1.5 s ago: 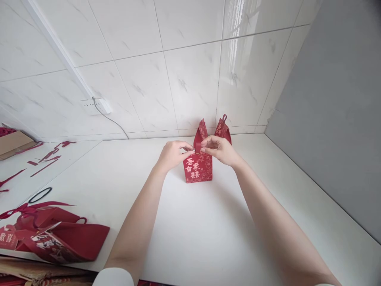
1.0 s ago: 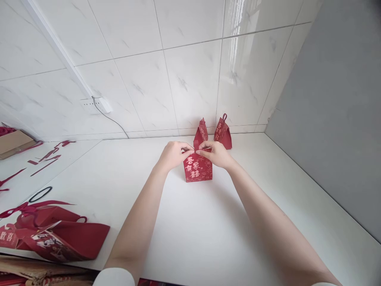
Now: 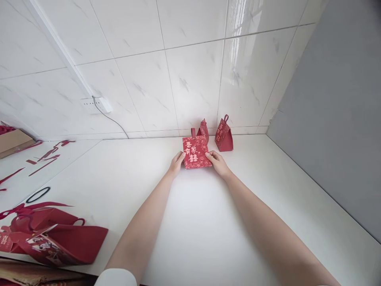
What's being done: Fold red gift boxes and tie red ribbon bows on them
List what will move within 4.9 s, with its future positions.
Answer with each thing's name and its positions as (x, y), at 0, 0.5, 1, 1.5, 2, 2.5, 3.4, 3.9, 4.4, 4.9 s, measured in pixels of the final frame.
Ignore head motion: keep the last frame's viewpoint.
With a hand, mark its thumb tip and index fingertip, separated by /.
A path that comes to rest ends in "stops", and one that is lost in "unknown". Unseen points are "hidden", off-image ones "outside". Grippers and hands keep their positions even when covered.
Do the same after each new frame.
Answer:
red gift box with gold characters and loop handle: (196, 152) (197, 154) (200, 159) (198, 154) (196, 151) (195, 149) (195, 153) (197, 153) (199, 155) (196, 156)
left hand: (186, 154)/(188, 154) (188, 162)/(186, 162) (191, 163)/(185, 163) (195, 166)/(191, 169) (193, 166)/(191, 170) (197, 165)/(193, 170) (188, 161)/(186, 159) (191, 169)/(188, 162) (192, 163)/(191, 166) (196, 165)/(192, 168)
right hand: (207, 154)/(208, 157) (206, 160)/(206, 157) (208, 158)/(209, 153) (201, 160)/(204, 163) (204, 163)/(204, 165) (206, 161)/(205, 161) (208, 159)/(207, 158) (209, 161)/(209, 158) (213, 156)/(211, 153) (205, 160)/(205, 163)

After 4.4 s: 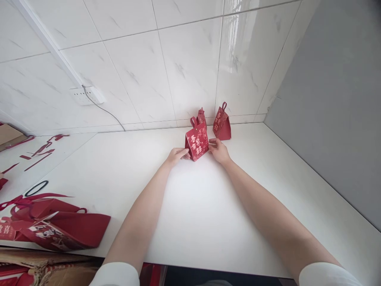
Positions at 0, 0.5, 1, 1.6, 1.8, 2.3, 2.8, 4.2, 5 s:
left hand: (190, 152)/(189, 155) (194, 154)/(190, 157) (194, 153)/(192, 154) (192, 158)/(190, 162) (194, 158)/(190, 163) (193, 151)/(192, 151) (194, 155)/(193, 152) (193, 153)/(190, 148) (181, 148)/(179, 147)
right hand: (210, 145)/(209, 142) (203, 148)/(203, 151) (200, 150)/(200, 148) (202, 157)/(204, 156) (200, 152)/(205, 153) (198, 148)/(199, 146) (199, 150)/(199, 147) (208, 144)/(208, 142) (213, 140)/(210, 147)

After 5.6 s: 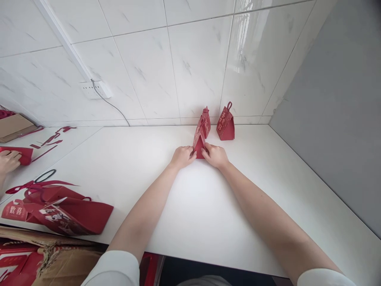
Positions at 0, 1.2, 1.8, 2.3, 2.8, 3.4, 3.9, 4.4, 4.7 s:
left hand: (195, 152)/(192, 155) (193, 157)/(191, 159) (194, 157)/(192, 159) (194, 156)/(192, 159) (192, 156)/(191, 154) (195, 149)/(192, 147) (195, 150)/(193, 149) (190, 151)/(189, 152) (198, 151)/(190, 141)
right hand: (203, 149)/(205, 150) (204, 146)/(204, 145) (204, 149)/(205, 149) (204, 152)/(206, 151) (205, 153)/(205, 151) (201, 146)/(204, 146) (202, 147)/(203, 146) (202, 153)/(205, 157) (217, 138)/(218, 135)

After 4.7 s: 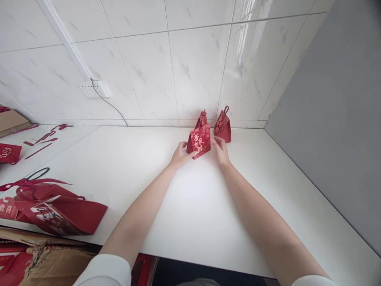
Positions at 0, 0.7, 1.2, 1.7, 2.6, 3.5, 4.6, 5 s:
red gift box with gold characters and loop handle: (199, 141) (193, 142) (193, 151) (192, 151) (192, 150) (186, 143) (169, 142) (178, 139)
left hand: (195, 153)/(188, 143) (179, 141)/(183, 146) (181, 142)/(183, 140) (185, 146)/(188, 144) (182, 159)/(181, 158) (178, 146)/(182, 145) (158, 142)/(171, 136) (167, 141)/(178, 140)
right hand: (214, 141)/(215, 138) (205, 148)/(202, 147) (202, 151)/(201, 142) (201, 152)/(199, 145) (204, 151)/(201, 145) (188, 155)/(196, 136) (202, 149)/(205, 140) (195, 150)/(194, 140)

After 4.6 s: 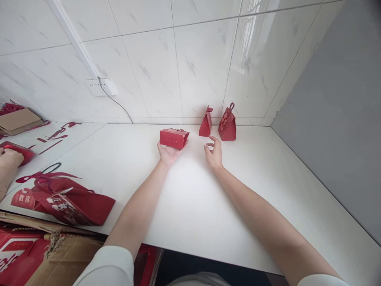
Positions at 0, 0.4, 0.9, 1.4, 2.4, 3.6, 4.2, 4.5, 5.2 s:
red gift box with gold characters and loop handle: (174, 138) (183, 135) (189, 148) (185, 160) outside outside hidden hidden hidden
red gift box with gold characters and loop handle: (206, 124) (206, 124) (206, 124) (206, 124) (206, 124) (205, 122) (200, 122) (193, 128) (200, 137)
left hand: (163, 138)/(176, 133) (172, 138)/(182, 136) (184, 147)/(185, 144) (180, 159)/(183, 156) unknown
right hand: (207, 146)/(210, 137) (200, 146)/(198, 137) (192, 157)/(196, 147) (197, 151)/(194, 150) (192, 165)/(188, 166) (207, 124)/(204, 124) (212, 119)/(209, 119) (212, 117)/(213, 116) (209, 127)/(204, 125)

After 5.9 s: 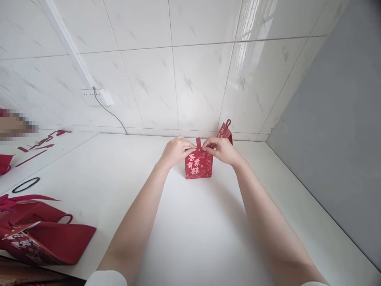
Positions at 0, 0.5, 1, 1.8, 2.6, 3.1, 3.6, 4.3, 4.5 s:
left hand: (195, 149)/(198, 149) (194, 148)/(198, 151) (195, 155)/(199, 149) (203, 156)/(201, 154) (197, 153)/(198, 157) (202, 149)/(200, 154) (206, 154)/(201, 158) (202, 155)/(191, 161) (200, 153)/(196, 158)
right hand: (206, 148)/(203, 150) (203, 149)/(205, 149) (203, 153)/(206, 155) (205, 144)/(202, 148) (204, 152)/(203, 155) (209, 146)/(202, 147) (200, 143)/(203, 147) (198, 140)/(202, 148) (198, 139)/(200, 147)

